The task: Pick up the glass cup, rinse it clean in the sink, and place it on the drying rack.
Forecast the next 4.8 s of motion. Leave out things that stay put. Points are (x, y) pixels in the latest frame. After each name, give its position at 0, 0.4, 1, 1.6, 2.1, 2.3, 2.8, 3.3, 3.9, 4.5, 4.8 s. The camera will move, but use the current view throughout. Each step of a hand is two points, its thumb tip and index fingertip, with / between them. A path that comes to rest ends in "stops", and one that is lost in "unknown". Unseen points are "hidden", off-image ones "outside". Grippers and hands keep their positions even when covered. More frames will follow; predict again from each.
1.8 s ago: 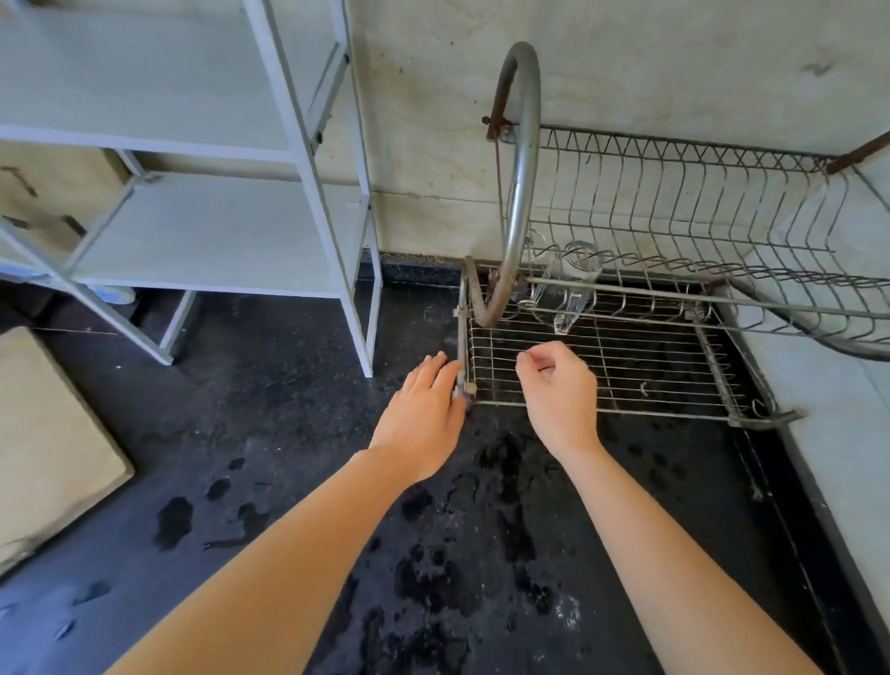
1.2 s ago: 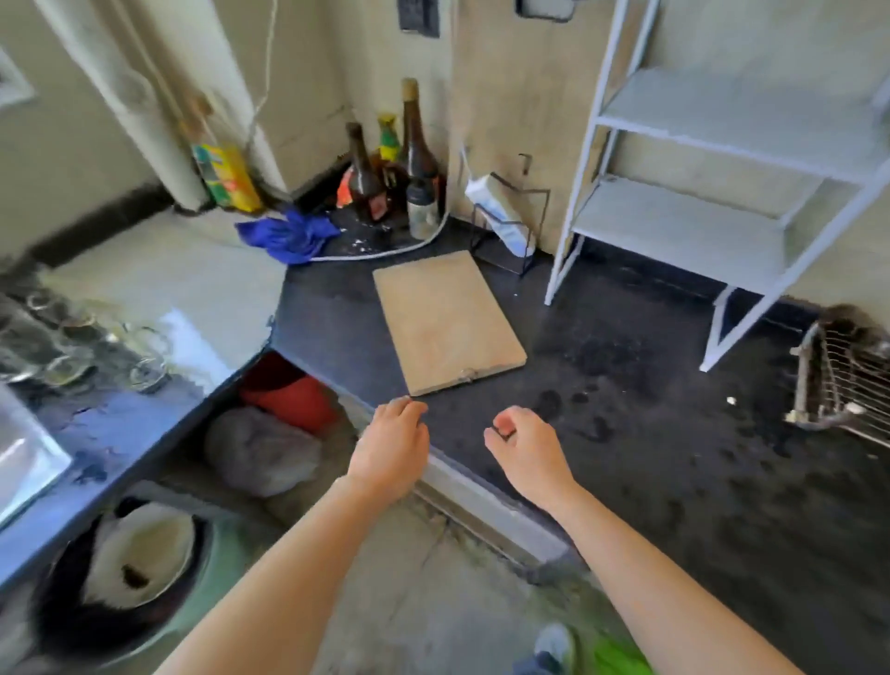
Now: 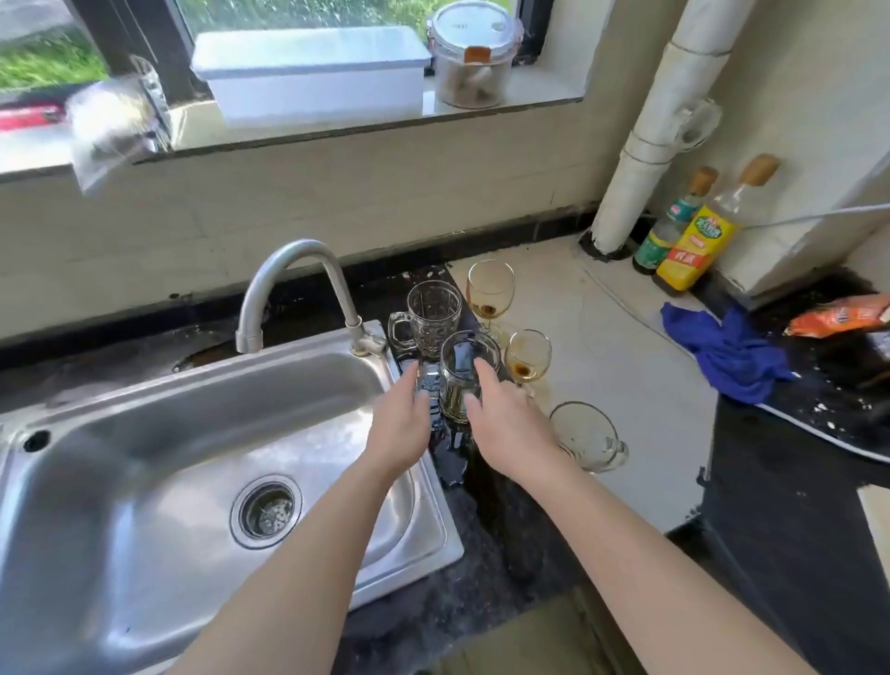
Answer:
fluted glass mug: (464, 373) (450, 382) (291, 438) (285, 435) (290, 436) (287, 442) (308, 441) (292, 460) (297, 456) (267, 428) (264, 421)
left hand: (423, 386)/(418, 359) (416, 376)/(418, 390) (251, 434)/(269, 445) (240, 424)/(254, 455) (248, 431)/(255, 449) (246, 436)/(253, 456) (266, 438)/(254, 456) (248, 457)/(253, 458) (245, 432)/(269, 440) (231, 416)/(224, 444) (225, 413)/(222, 438)
right hand: (473, 386)/(476, 349) (452, 384)/(456, 389) (360, 354)/(369, 346) (380, 343)/(374, 329) (364, 347)/(369, 332) (314, 423)/(315, 396) (276, 458)/(287, 403) (243, 469)/(270, 417) (242, 445)/(286, 429) (242, 387)/(260, 389) (256, 379)/(271, 384)

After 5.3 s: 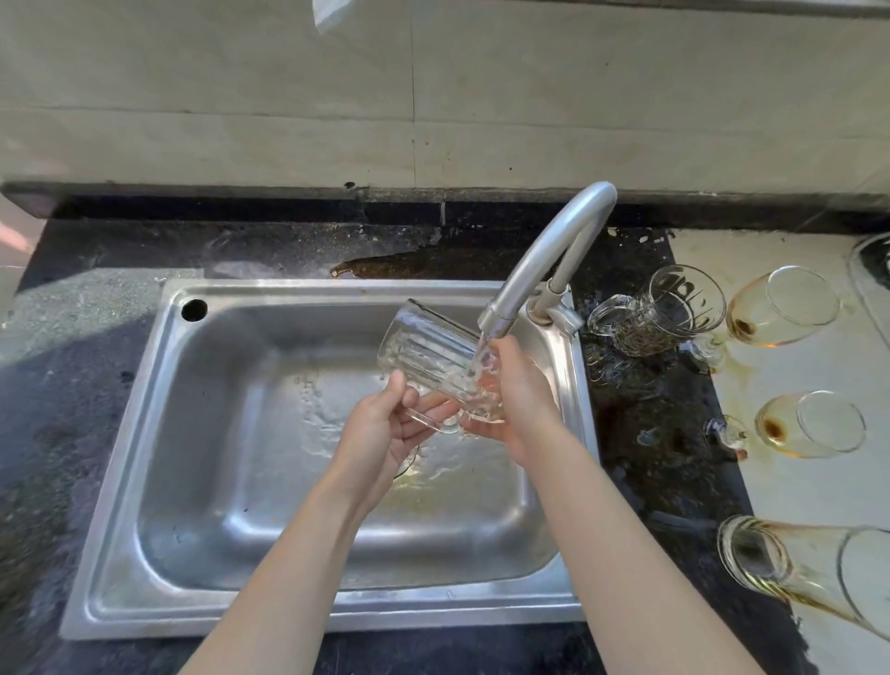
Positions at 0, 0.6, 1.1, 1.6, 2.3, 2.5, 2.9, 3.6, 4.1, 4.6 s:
fluted glass mug: (442, 362) (433, 370) (430, 375) (444, 393) (438, 362) (452, 359) (476, 379) (448, 423) (456, 411) (458, 407)
left hand: (401, 367)/(410, 403) (401, 335)/(400, 364) (409, 312)/(397, 349) (418, 304)/(402, 335) (420, 374)/(409, 378) (432, 361)/(433, 361) (478, 335)/(487, 319) (465, 402)/(483, 401) (479, 459)/(467, 387) (480, 455)/(458, 375)
right hand: (489, 334)/(464, 359) (433, 352)/(448, 328) (453, 349)/(451, 356) (436, 329)/(422, 344) (477, 315)/(469, 355) (506, 328)/(488, 364) (519, 338)/(509, 315) (492, 374)/(493, 360) (514, 353)/(492, 368) (585, 337)/(575, 327)

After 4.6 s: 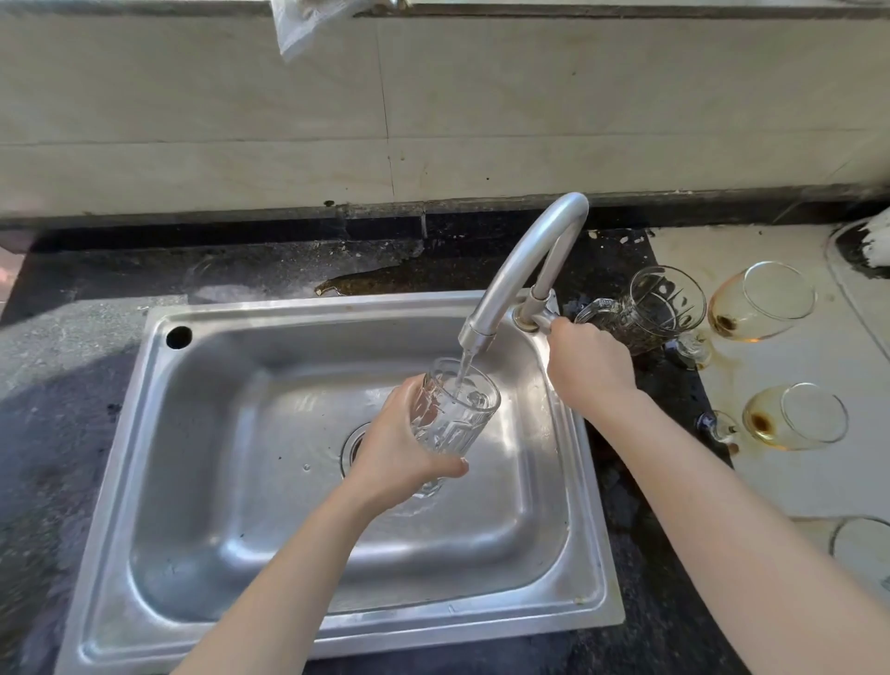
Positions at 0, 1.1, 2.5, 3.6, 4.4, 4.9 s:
fluted glass mug: (448, 420) (464, 469) (413, 603) (425, 659) hidden hidden
left hand: (472, 467)/(446, 388) (487, 505)/(469, 423) (444, 514)/(486, 547) (436, 462)/(463, 483) outside unknown
right hand: (570, 342)/(560, 333) (500, 398)/(499, 441) (466, 445)/(479, 473) (459, 520)/(524, 385) outside unknown

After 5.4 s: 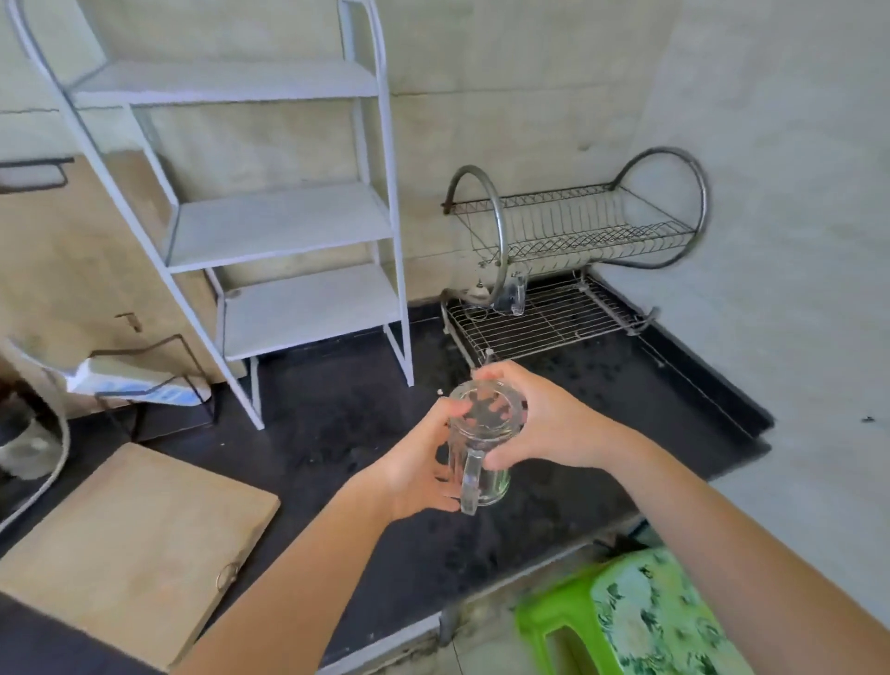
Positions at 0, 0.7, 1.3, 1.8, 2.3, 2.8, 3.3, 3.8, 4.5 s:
fluted glass mug: (483, 443) (557, 316) (567, 264) (555, 259) (555, 259) (553, 262) hidden hidden hidden
left hand: (477, 410)/(490, 431) (535, 317)/(518, 332) (501, 347)/(488, 328) (493, 351)/(487, 331) (500, 347)/(488, 331) (442, 375)/(430, 366) outside unknown
right hand: (484, 466)/(471, 386) (567, 343)/(566, 365) (566, 289)/(565, 301) (553, 279)/(553, 294) (560, 290)/(564, 297) (490, 354)/(485, 347) outside/(219, 649) outside unknown

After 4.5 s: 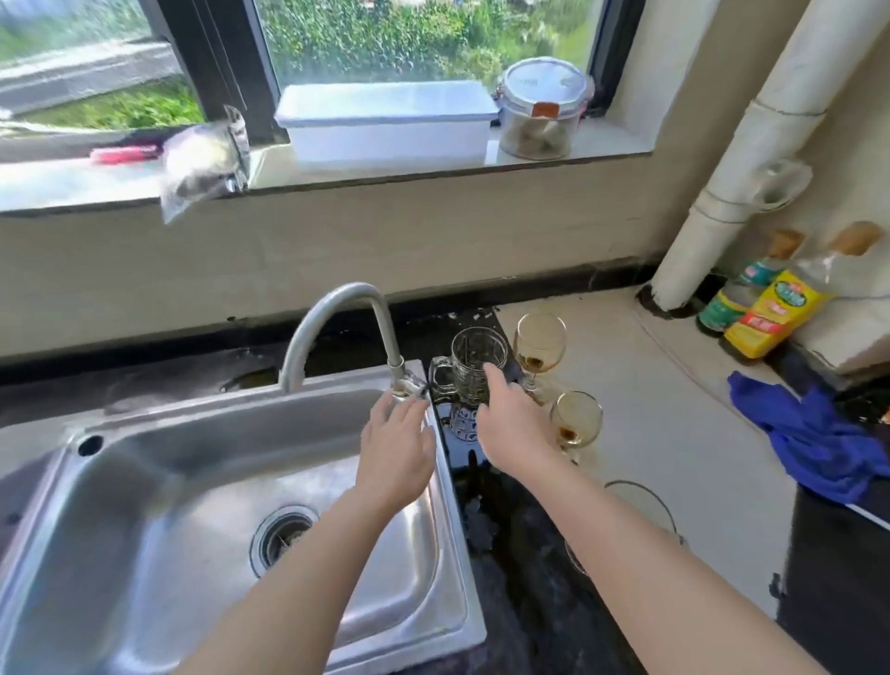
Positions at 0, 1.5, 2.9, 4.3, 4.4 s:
dimpled glass mug: (477, 365) (315, 475) (310, 471) (333, 483) (330, 492)
left hand: (425, 418)/(424, 392) (284, 471)/(293, 503) (283, 472)/(281, 498) (298, 485)/(298, 506) (293, 478)/(299, 505)
right hand: (486, 400)/(488, 359) (406, 393)/(419, 373) (407, 380)/(407, 375) (366, 457)/(359, 453) (367, 463)/(358, 459)

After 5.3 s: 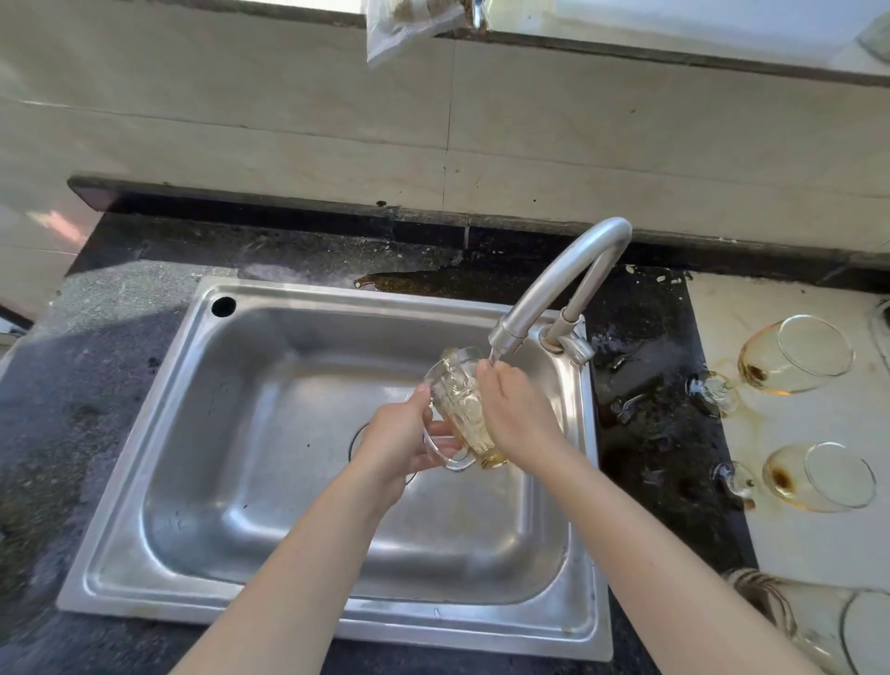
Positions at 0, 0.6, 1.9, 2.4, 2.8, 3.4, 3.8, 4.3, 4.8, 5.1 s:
dimpled glass mug: (467, 406) (465, 395) (455, 369) (504, 377) (516, 374) (467, 377) (473, 392) (449, 378) (472, 387) (498, 395)
left hand: (429, 384)/(435, 421) (428, 361)/(445, 404) (423, 379)/(428, 392) (472, 333)/(484, 356) (464, 335)/(488, 371) (443, 321)/(455, 374) (450, 317)/(450, 376) (427, 330)/(452, 362) (442, 325)/(454, 369) (454, 370)/(466, 405)
right hand: (485, 357)/(478, 394) (485, 324)/(461, 343) (479, 354)/(475, 358) (506, 348)/(504, 355) (531, 344)/(543, 343) (455, 374)/(466, 347) (476, 333)/(475, 377) (471, 323)/(468, 343) (506, 354)/(498, 373) (536, 392)/(499, 391)

